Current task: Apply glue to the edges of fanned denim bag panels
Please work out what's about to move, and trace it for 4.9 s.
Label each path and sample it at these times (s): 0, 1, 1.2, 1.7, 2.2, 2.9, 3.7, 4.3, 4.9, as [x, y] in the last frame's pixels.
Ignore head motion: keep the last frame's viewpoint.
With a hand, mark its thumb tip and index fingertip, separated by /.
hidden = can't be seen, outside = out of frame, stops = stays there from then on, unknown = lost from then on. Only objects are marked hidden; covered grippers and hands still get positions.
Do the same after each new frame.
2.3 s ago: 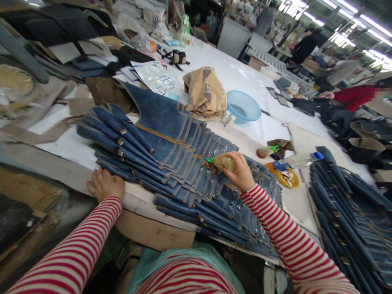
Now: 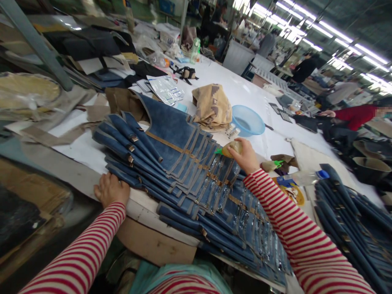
amber glue squeeze bottle with green nozzle: [231, 149] [225, 167] [224, 166] [222, 181] [221, 190] [222, 184] [222, 174] [223, 168] [230, 151]
right hand: [228, 149]/[234, 141] [222, 167]/[225, 158] [222, 169]/[225, 159] [223, 180]/[225, 171] [223, 190]/[224, 180] [221, 187]/[224, 176] [221, 180]/[222, 168] [221, 172]/[224, 160] [227, 153]/[231, 144]

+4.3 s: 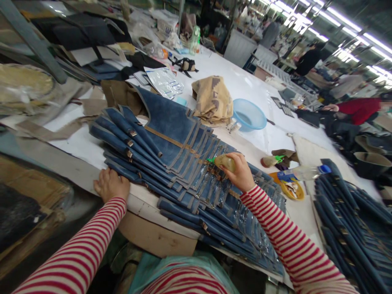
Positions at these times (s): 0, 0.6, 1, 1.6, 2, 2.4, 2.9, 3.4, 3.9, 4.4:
amber glue squeeze bottle with green nozzle: [224, 163] [231, 146] [233, 140] [231, 138] [225, 146] [221, 155] [221, 158] [217, 173] [214, 182] [231, 184]
right hand: [222, 167]/[225, 155] [228, 148]/[232, 139] [231, 140]/[237, 133] [229, 137]/[235, 130] [225, 143]/[230, 138] [221, 153]/[225, 146] [220, 159]/[224, 151] [218, 172]/[220, 165] [216, 180]/[217, 173] [240, 177]/[234, 175]

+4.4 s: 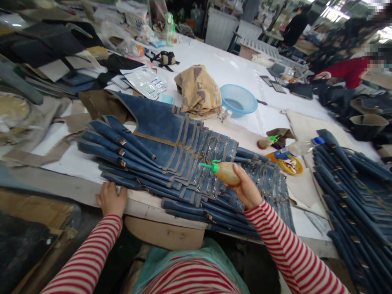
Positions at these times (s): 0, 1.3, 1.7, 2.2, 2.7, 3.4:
amber glue squeeze bottle with green nozzle: [227, 173] [227, 207] [230, 197] [222, 189] [221, 177] [206, 184]
left hand: [123, 185]/[119, 183] [182, 177]/[182, 180] [182, 182]/[180, 185] [178, 180]/[179, 183] stops
right hand: [234, 166]/[229, 164] [236, 202]/[225, 197] [230, 200]/[238, 187] [220, 192]/[225, 178] [221, 180]/[228, 167] [204, 189]/[209, 175]

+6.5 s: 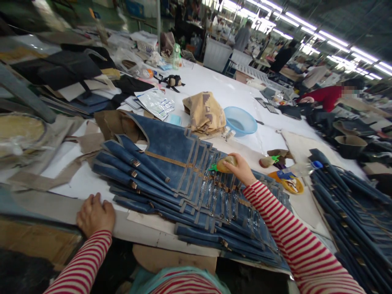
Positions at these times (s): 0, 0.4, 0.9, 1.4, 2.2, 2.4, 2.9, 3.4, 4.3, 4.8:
amber glue squeeze bottle with green nozzle: [225, 164] [225, 152] [222, 163] [221, 168] [220, 172] [219, 180] [218, 192] [219, 196] [218, 185] [216, 178]
right hand: [225, 161]/[229, 155] [224, 153]/[229, 143] [220, 163]/[224, 154] [220, 165]/[223, 159] [220, 173]/[222, 164] [218, 179]/[220, 170] [219, 190]/[219, 182] [221, 196]/[221, 186] [217, 190]/[217, 178] [216, 182]/[216, 171]

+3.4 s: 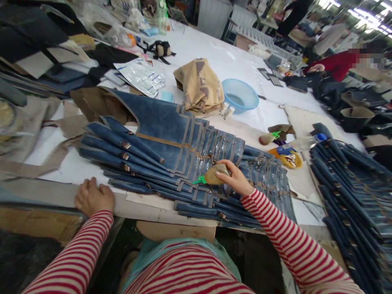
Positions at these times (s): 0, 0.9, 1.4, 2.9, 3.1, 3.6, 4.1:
amber glue squeeze bottle with green nozzle: [216, 174] [214, 164] [212, 156] [218, 126] [218, 123] [215, 133] [214, 142]
right hand: [217, 174]/[218, 164] [213, 168]/[213, 156] [212, 161]/[212, 148] [218, 130]/[223, 119] [216, 126]/[221, 115] [214, 134]/[218, 124] [212, 141]/[216, 133]

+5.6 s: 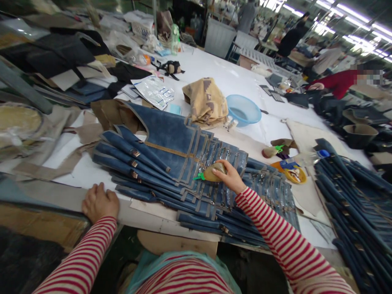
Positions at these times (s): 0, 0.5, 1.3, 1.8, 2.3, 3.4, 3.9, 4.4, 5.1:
amber glue squeeze bottle with green nozzle: [214, 172] [213, 178] [212, 169] [214, 161] [214, 157] [217, 152] [216, 127] [212, 144] [212, 147]
right hand: [213, 172]/[215, 165] [213, 177]/[214, 169] [211, 172]/[212, 162] [212, 165]/[214, 155] [213, 160]/[215, 150] [217, 151]/[221, 143] [215, 128]/[220, 119] [211, 143]/[214, 134] [211, 148]/[215, 140]

